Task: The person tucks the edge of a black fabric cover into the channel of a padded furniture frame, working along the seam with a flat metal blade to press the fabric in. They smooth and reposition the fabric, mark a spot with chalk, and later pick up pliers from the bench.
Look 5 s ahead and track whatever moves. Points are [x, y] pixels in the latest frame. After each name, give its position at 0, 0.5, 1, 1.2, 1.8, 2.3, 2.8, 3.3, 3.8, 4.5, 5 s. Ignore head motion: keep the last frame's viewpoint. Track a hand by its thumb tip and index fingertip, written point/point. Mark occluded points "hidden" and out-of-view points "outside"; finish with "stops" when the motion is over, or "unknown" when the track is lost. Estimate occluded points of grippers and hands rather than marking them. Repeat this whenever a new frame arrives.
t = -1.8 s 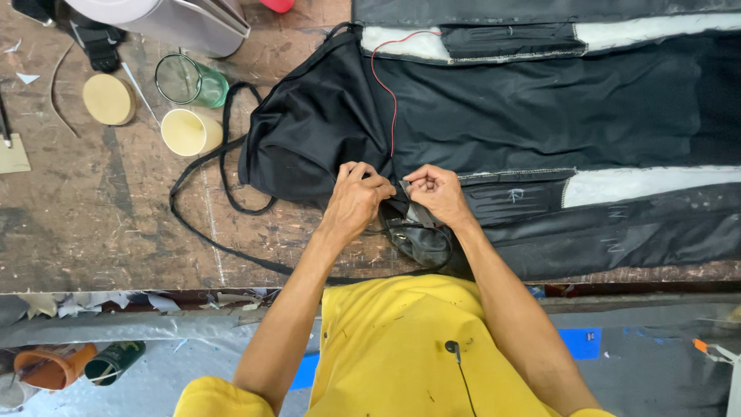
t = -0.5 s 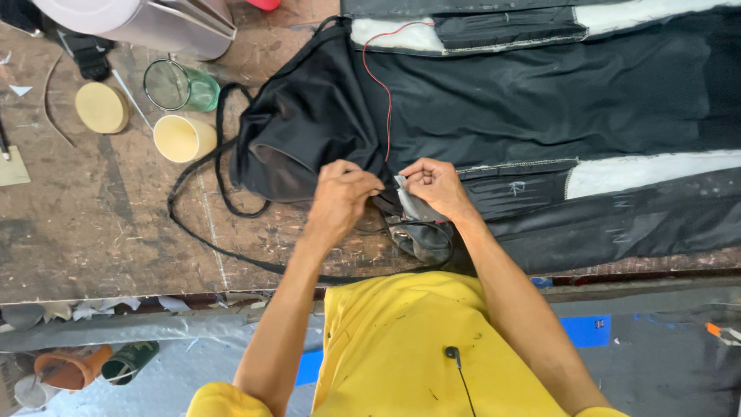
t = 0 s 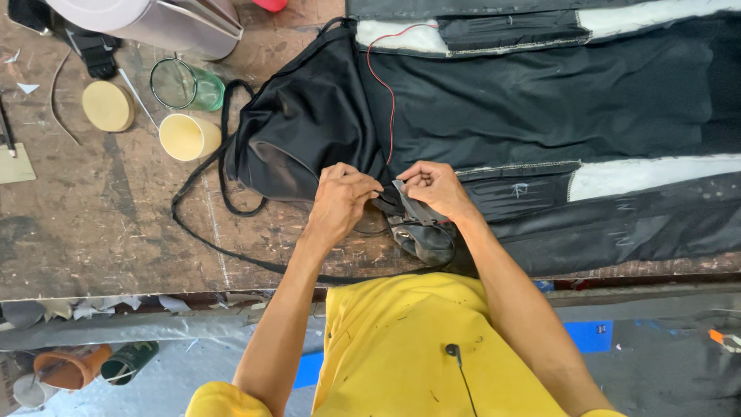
black padded seat cover: [542, 116] [542, 116] [541, 116] [540, 115] [540, 115] [536, 115] [531, 115] [539, 113] [556, 119] [557, 109] [572, 113]
flat metal blade: [410, 202] [413, 198] [414, 205] [417, 208] [409, 203] [416, 207] [435, 176] [523, 239] [533, 250] [539, 234] [542, 231]
left hand: [375, 194]/[378, 188] [371, 195]/[375, 189] [392, 200]/[389, 194] [389, 199]/[390, 191] [392, 197]/[390, 190] [389, 192]/[386, 183] [355, 221]/[366, 201] [427, 251]/[432, 216] [432, 263]/[435, 247] [448, 265]/[437, 263] [394, 272]/[384, 273]
right hand: [407, 191]/[401, 180] [408, 185]/[403, 175] [402, 188]/[400, 180] [403, 190]/[400, 183] [403, 190]/[402, 182] [403, 188]/[400, 180] [429, 159]/[425, 154] [521, 216]/[517, 210] [529, 237]/[526, 231] [521, 242]/[515, 234] [524, 241]/[518, 235]

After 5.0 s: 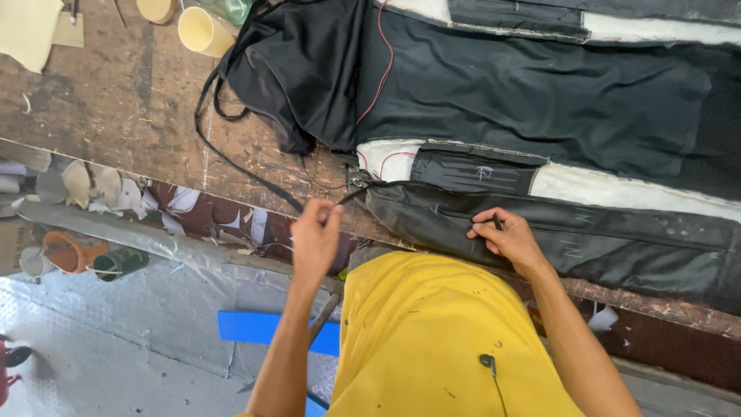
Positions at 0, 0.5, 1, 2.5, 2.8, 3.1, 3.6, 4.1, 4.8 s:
black padded seat cover: [544, 102] [548, 103] [541, 104] [556, 101] [556, 101] [560, 100] [568, 104] [567, 102] [585, 99]
flat metal blade: [498, 222] [498, 222] [500, 220] [499, 220] [499, 221] [500, 222] [570, 238] [567, 264] [570, 260]
left hand: [340, 206]/[333, 206] [323, 221]/[316, 218] [287, 174]/[283, 178] [398, 93]/[390, 82] [375, 146]/[377, 130] [435, 204]/[441, 177] [443, 238]/[440, 231] [469, 184]/[476, 174] [486, 82]/[486, 81]
right hand: [478, 227]/[476, 222] [479, 225]/[477, 222] [480, 224]/[478, 221] [480, 222]/[478, 220] [480, 224]/[477, 222] [483, 224]/[481, 221] [558, 244]/[558, 231] [549, 259]/[552, 250] [547, 256]/[548, 247]

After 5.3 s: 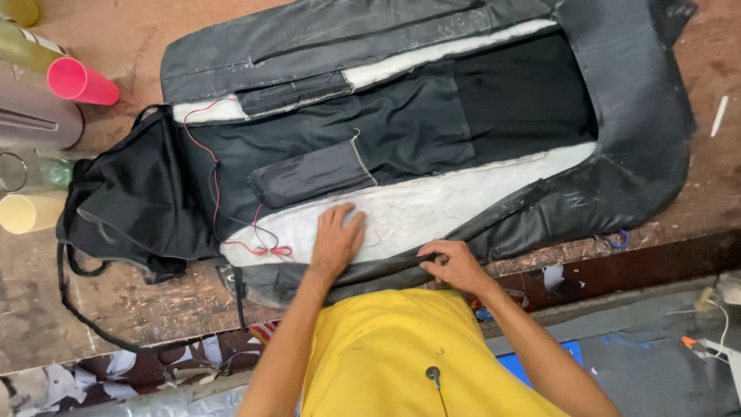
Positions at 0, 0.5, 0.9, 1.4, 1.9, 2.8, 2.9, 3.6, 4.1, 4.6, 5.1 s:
flat metal blade: [441, 259] [439, 257] [439, 256] [441, 255] [440, 255] [441, 255] [441, 255] [444, 251] [443, 253] [455, 236] [474, 219]
left hand: [360, 226]/[359, 211] [365, 233]/[363, 222] [400, 174]/[397, 144] [408, 170]/[405, 133] [391, 176]/[376, 133] [364, 241]/[365, 223] [369, 248]/[366, 224] [357, 180]/[347, 153] [364, 172]/[334, 110] [365, 181]/[356, 155] [385, 218]/[371, 184]
right hand: [423, 265]/[420, 257] [424, 264]/[421, 258] [423, 263]/[421, 258] [426, 262]/[422, 256] [425, 261]/[421, 255] [424, 262]/[421, 255] [425, 261]/[421, 255] [424, 261]/[420, 253] [424, 261]/[420, 254] [441, 244]/[444, 215] [476, 227]/[472, 203]

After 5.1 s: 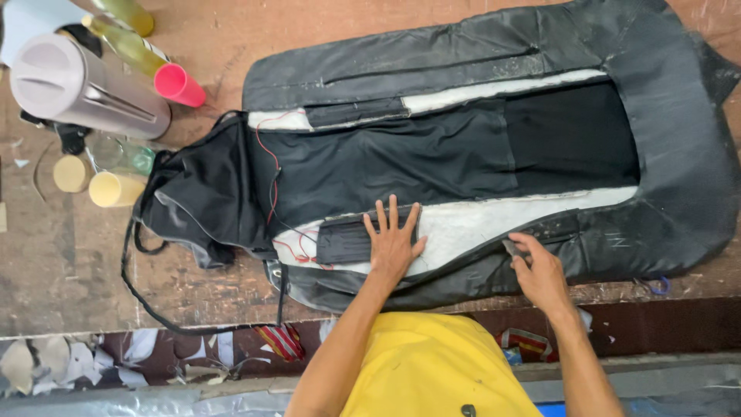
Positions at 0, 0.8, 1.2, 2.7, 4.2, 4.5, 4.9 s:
flat metal blade: [514, 249] [633, 314] outside hidden hidden hidden hidden
white chalk stick: hidden outside outside [443, 195] [436, 203] [438, 202] [378, 196]
left hand: [425, 238]/[416, 203] [418, 243]/[411, 208] [422, 235]/[409, 206] [413, 210]/[417, 197] [420, 217]/[421, 193] [421, 216]/[420, 192] [335, 220]/[322, 221]
right hand: [516, 257]/[514, 234] [642, 316]/[646, 300] outside [436, 196]/[438, 194] [432, 205]/[435, 204] [433, 204]/[436, 203] [376, 201]/[379, 200]

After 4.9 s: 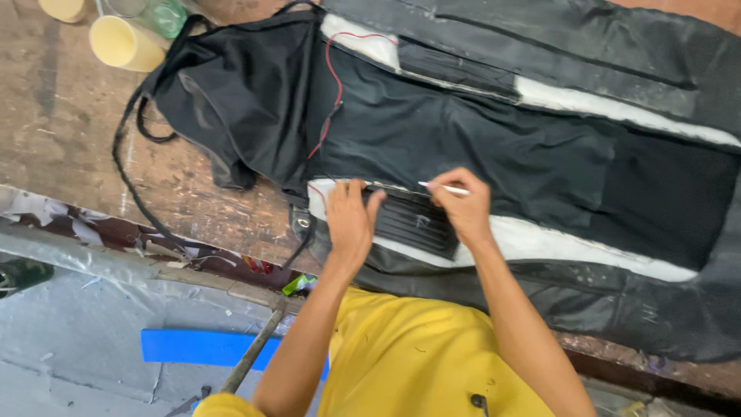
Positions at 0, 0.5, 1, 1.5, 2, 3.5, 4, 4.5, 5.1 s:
white chalk stick: [446, 188] [391, 169] [389, 187] [387, 192] [390, 191] [464, 259] [487, 251] [484, 243] [480, 240]
left hand: [382, 191]/[366, 184] [377, 208]/[365, 208] [378, 211]/[371, 170] [379, 214]/[372, 170] [379, 215]/[371, 169] [415, 220]/[423, 195] [443, 243]/[451, 217] stops
right hand: [433, 186]/[437, 186] [382, 168]/[386, 165] [383, 186]/[386, 183] [381, 191]/[385, 189] [382, 189]/[384, 188] [450, 258]/[453, 257] [478, 246]/[477, 244] [480, 241]/[477, 237] [478, 241]/[475, 231]

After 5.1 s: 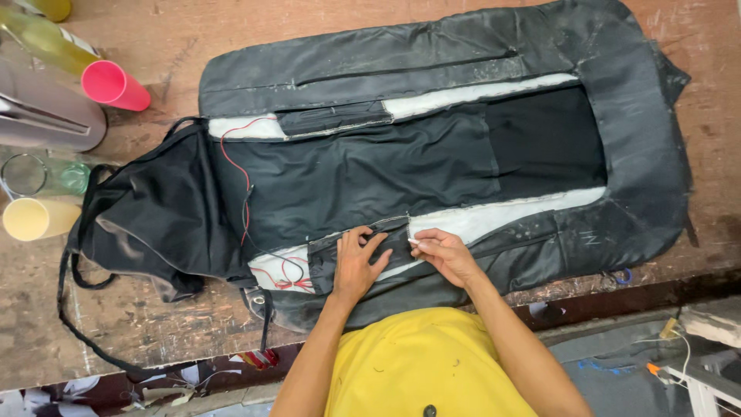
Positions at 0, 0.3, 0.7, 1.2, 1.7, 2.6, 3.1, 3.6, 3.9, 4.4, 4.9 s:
black padded seat cover: [411, 162] [411, 162] [411, 162] [411, 162] [411, 162] [411, 162] [411, 162] [398, 160] [397, 163] [401, 162] [391, 164]
white chalk stick: [420, 242] [421, 240] [420, 242] [421, 238] [420, 239] [418, 239] [506, 247] [665, 208] [646, 160] [655, 176] [653, 185]
left hand: [389, 254]/[384, 234] [389, 254]/[384, 234] [388, 254]/[383, 235] [387, 254]/[383, 235] [388, 254]/[383, 235] [388, 254]/[383, 234] [431, 250]/[430, 234] [526, 225]/[531, 198] [544, 233]/[542, 203] [568, 273]/[569, 259] [524, 242]/[518, 231]
right hand: [422, 243]/[416, 236] [422, 243]/[416, 235] [423, 241]/[416, 236] [425, 241]/[418, 235] [424, 240]/[417, 235] [425, 241]/[416, 235] [509, 250]/[500, 241] [642, 205]/[655, 201] [619, 171]/[659, 155] [625, 178]/[649, 164] [630, 183]/[645, 172]

